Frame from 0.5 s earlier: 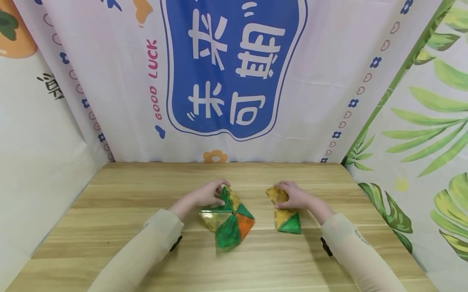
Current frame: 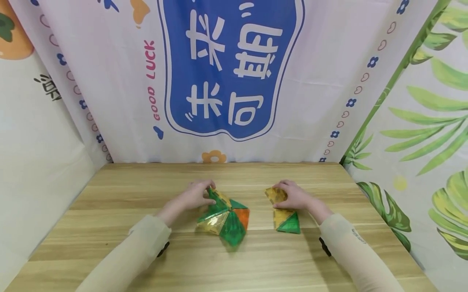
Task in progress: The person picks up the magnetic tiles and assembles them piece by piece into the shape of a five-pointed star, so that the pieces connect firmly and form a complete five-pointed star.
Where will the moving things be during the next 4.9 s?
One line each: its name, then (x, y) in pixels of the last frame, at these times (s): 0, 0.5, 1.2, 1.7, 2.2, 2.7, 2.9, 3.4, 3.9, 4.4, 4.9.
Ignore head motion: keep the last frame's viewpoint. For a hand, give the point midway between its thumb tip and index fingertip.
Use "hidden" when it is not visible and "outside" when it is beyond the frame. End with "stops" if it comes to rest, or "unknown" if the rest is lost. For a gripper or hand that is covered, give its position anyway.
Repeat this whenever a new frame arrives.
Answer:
yellow magnetic tile piece: (276, 195) (271, 192) (248, 187) (232, 192) (228, 186) (227, 188) (226, 190) (223, 195) (223, 195) (217, 197) (209, 200)
left hand: (210, 196) (202, 203) (208, 197) (223, 187) (217, 182) (217, 183) (215, 186) (211, 191) (214, 188) (208, 191) (198, 195)
right hand: (267, 196) (262, 191) (239, 188) (224, 191) (225, 176) (225, 180) (224, 182) (221, 189) (228, 189) (252, 192) (271, 207)

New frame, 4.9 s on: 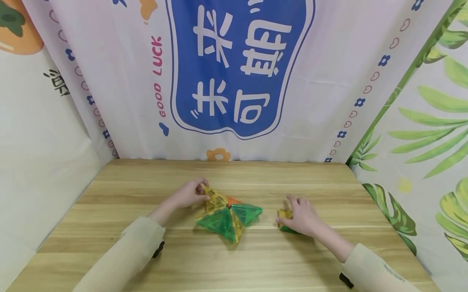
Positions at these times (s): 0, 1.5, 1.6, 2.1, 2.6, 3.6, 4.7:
multicolored magnetic tile star assembly: (227, 216) (233, 214) (234, 215) (239, 216) stops
yellow magnetic tile piece: (214, 198) (215, 204) (217, 204) stops
green and yellow magnetic tile piece: (286, 221) (282, 201) (282, 200) (277, 183) (252, 186) (240, 182) (240, 190)
left hand: (203, 193) (202, 199) (204, 198) (211, 197) (234, 179) (227, 176) (225, 191)
right hand: (276, 206) (272, 201) (271, 199) (266, 183) (242, 186) (239, 173) (237, 186)

